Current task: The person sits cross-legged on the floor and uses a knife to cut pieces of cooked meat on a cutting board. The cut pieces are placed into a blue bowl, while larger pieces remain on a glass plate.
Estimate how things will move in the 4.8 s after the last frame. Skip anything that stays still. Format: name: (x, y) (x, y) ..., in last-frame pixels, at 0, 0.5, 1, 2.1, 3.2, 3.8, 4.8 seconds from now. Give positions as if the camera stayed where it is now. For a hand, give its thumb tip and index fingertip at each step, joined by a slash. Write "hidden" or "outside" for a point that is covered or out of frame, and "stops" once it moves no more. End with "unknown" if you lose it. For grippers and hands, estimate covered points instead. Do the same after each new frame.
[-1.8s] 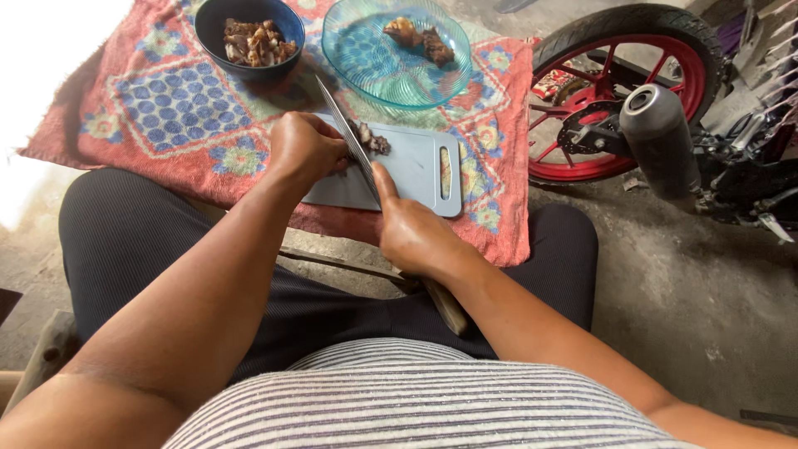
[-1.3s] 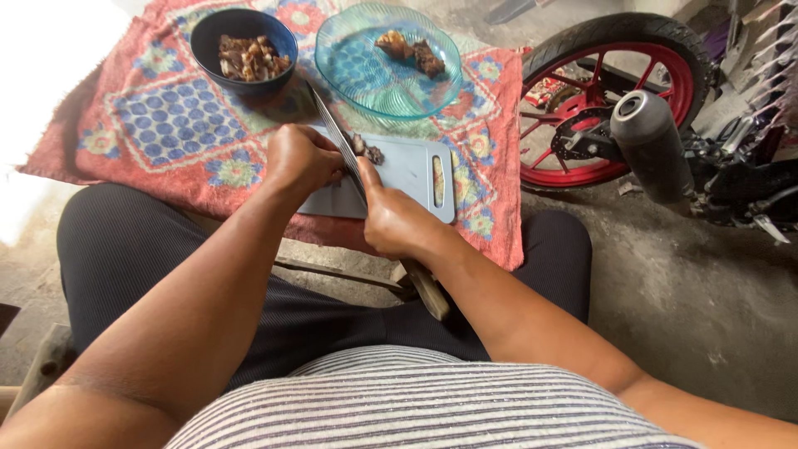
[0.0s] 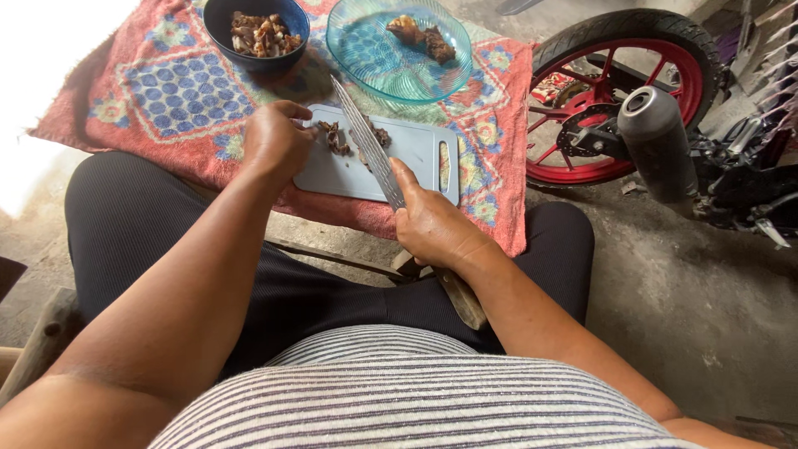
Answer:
large knife with wooden handle: (391, 191) (394, 192) (389, 186) (389, 204) (379, 198) (397, 197) (398, 173)
bunch of chopped meat pieces: (347, 138) (351, 140) (356, 137) (364, 132) (360, 136) (372, 137) (367, 148)
left hand: (317, 132)/(309, 118) (334, 125)/(324, 117) (341, 132)/(331, 124) (341, 134)/(329, 130) (323, 133)/(308, 129) (329, 138)/(319, 135) (350, 147)/(343, 140)
right hand: (404, 215)/(398, 156) (406, 215)/(400, 157) (407, 211)/(398, 148) (406, 232)/(398, 171) (407, 250)/(388, 174) (418, 229)/(396, 165) (410, 195)/(400, 134)

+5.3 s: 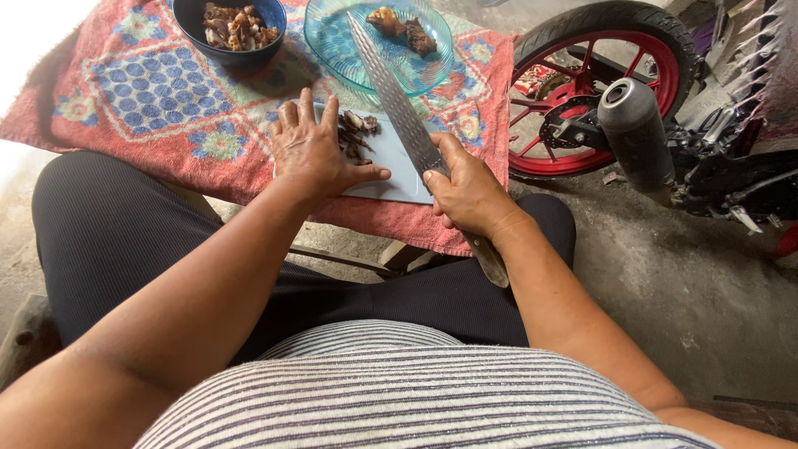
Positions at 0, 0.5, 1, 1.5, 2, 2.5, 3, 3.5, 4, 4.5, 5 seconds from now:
large knife with wooden handle: (423, 153) (438, 160) (416, 163) (397, 163) (333, 119) (376, 122) (463, 162) (479, 161) (431, 160) (381, 179) (371, 187)
bunch of chopped meat pieces: (355, 136) (376, 129) (360, 142) (313, 112) (282, 86) (251, 59) (219, 33) stops
dark brown meat chunk: (419, 39) (419, 39) (419, 39) (419, 39) (419, 39) (419, 39) (433, 57) (446, 73) (382, 88) (316, 143) (312, 139)
golden brown meat chunk: (385, 21) (385, 21) (385, 21) (385, 21) (385, 21) (385, 21) (371, 36) (357, 49) (344, 61) (326, 60) (326, 60)
left hand: (389, 182)/(330, 94) (401, 148)/(385, 120) (368, 146)/(360, 135) (329, 116)/(328, 113) outside outside (427, 58)/(431, 39) (418, 107)/(411, 72) (370, 117)/(353, 91) (306, 149)/(291, 125) (326, 152)/(329, 141)
right hand: (426, 176)/(427, 139) (439, 181)/(441, 149) (418, 181)/(418, 149) (400, 180)/(400, 148) (328, 128)/(337, 89) (371, 133)/(371, 104) (460, 169)/(461, 141) (475, 168)/(476, 141) (429, 175)/(433, 140) (388, 198)/(383, 149) (382, 208)/(372, 144)

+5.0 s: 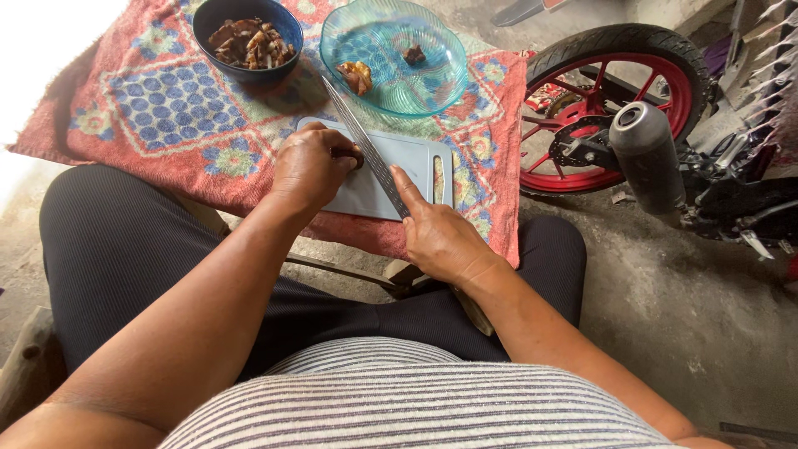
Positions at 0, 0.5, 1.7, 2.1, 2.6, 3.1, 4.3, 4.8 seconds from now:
large knife with wooden handle: (397, 200) (390, 195) (394, 202) (397, 208) (388, 213) (384, 211) (400, 204) (395, 210)
right hand: (407, 220)/(399, 158) (402, 216)/(404, 167) (410, 226)/(396, 164) (405, 227)/(396, 166) (401, 237)/(394, 180) (404, 242)/(390, 178) (417, 230)/(402, 169) (407, 236)/(399, 177)

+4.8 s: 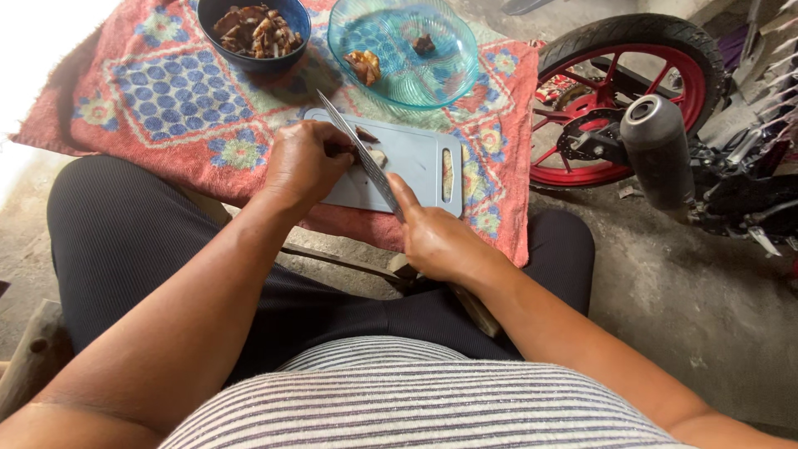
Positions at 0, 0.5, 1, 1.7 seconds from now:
dark brown meat chunk: (344, 150) (312, 135) (337, 148) (338, 152)
left hand: (348, 156)/(346, 143) (320, 139)/(316, 128) (347, 159)/(337, 137) (346, 162)/(339, 147)
right hand: (404, 228)/(397, 169) (412, 243)/(398, 184) (408, 213)/(394, 151) (398, 214)/(387, 155)

